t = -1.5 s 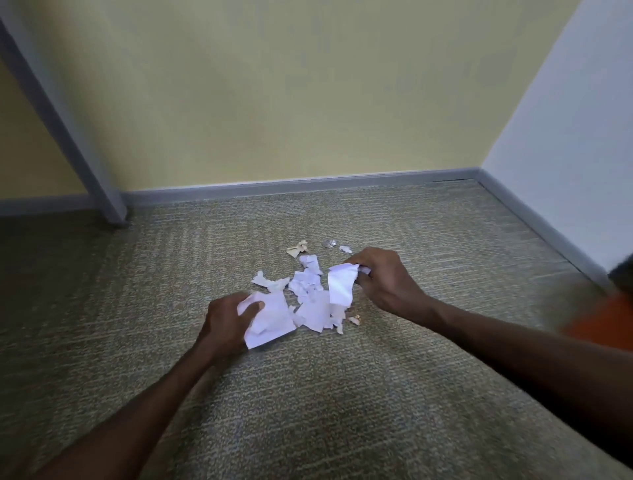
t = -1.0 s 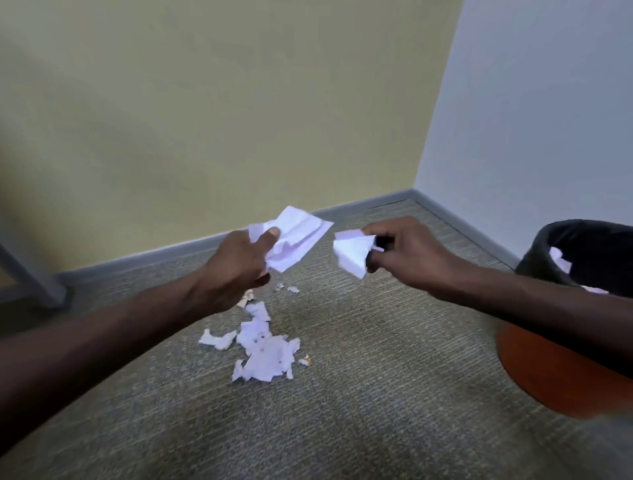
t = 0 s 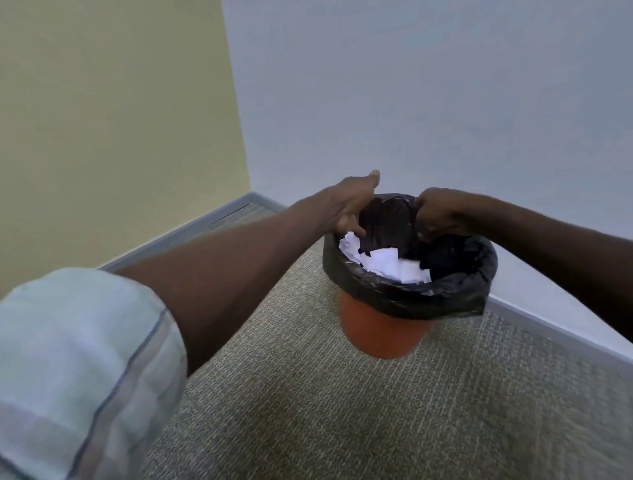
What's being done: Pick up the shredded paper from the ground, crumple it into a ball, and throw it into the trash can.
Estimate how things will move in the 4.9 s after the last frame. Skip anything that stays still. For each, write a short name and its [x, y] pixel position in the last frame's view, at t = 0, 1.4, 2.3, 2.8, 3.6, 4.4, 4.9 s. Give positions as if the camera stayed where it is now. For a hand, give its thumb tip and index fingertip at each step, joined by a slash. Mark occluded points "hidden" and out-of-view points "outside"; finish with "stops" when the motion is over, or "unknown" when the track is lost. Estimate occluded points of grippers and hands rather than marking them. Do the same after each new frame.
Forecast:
bunch of torn paper scraps: hidden [65, 420] outside [13, 478] [17, 389] [290, 163] [373, 263]
wide torn white paper piece: [87, 468] [87, 468] [87, 468] [79, 474] [72, 398] [311, 203] [412, 265]
left hand: [378, 175]/[362, 194] [87, 436]/[73, 392] [8, 442]/outside [22, 471]/[19, 474] [14, 394]/[19, 398] [289, 180]/[294, 179] [381, 206]/[382, 213]
right hand: [420, 234]/[416, 231] [140, 361]/[104, 350] [108, 407]/[135, 398] outside/[101, 430] [96, 398]/[97, 387] [327, 217]/[332, 214] [426, 223]/[419, 215]

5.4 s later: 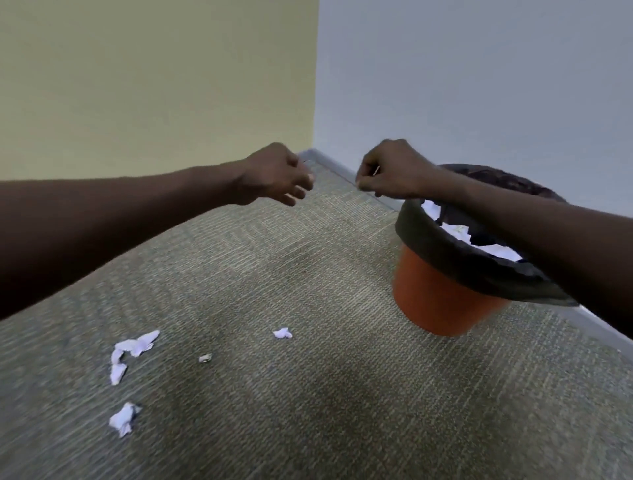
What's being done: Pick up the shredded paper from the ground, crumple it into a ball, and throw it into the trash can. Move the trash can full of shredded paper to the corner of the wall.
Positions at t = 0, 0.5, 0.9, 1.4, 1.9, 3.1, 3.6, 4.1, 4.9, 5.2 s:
wide torn white paper piece: [506, 245] [506, 245] [506, 245] [506, 245] [506, 245] [506, 245] [506, 245] [506, 245] [506, 245] [499, 226]
thin white paper shreds: [129, 351] [129, 351] [138, 356] [118, 384] [124, 398] hidden hidden [469, 212] hidden hidden
small white paper scrap: [283, 334] [283, 334] [261, 333] [204, 361] hidden hidden hidden hidden hidden hidden
left hand: [311, 181]/[309, 189] [153, 331]/[153, 308] [143, 360]/[142, 359] [117, 369]/[115, 370] [140, 422]/[129, 418] [233, 167]/[249, 191] [461, 46]/[427, 88] [516, 121]/[464, 158] [427, 154]/[407, 157] [420, 179]/[415, 189]
right hand: [364, 181]/[365, 186] [278, 329]/[270, 313] [264, 337]/[264, 342] [204, 362]/[207, 363] [147, 352]/[137, 347] [226, 173]/[218, 194] unknown

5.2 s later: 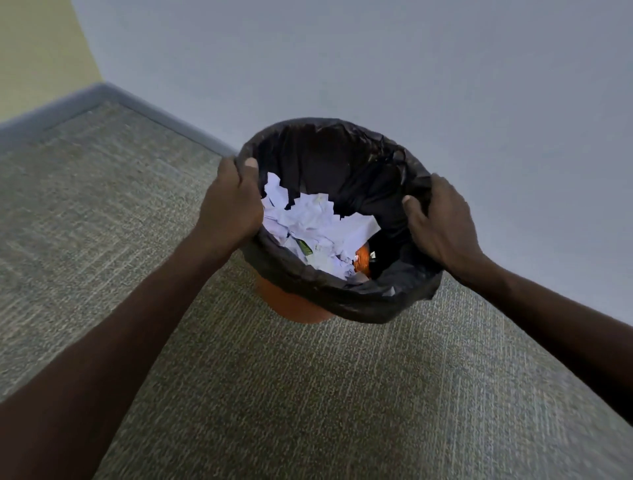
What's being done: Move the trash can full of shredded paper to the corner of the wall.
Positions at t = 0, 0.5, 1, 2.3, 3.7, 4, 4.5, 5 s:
orange trash can with black liner: [334, 223] [342, 193] [349, 187] hidden hidden hidden outside outside
wide torn white paper piece: [354, 232] [355, 210] [362, 209] hidden hidden outside outside [61, 13]
left hand: [246, 158]/[247, 168] [243, 167]/[248, 171] [235, 168]/[234, 183] unknown
right hand: [410, 198]/[424, 195] [431, 206]/[434, 213] [441, 198]/[445, 219] unknown

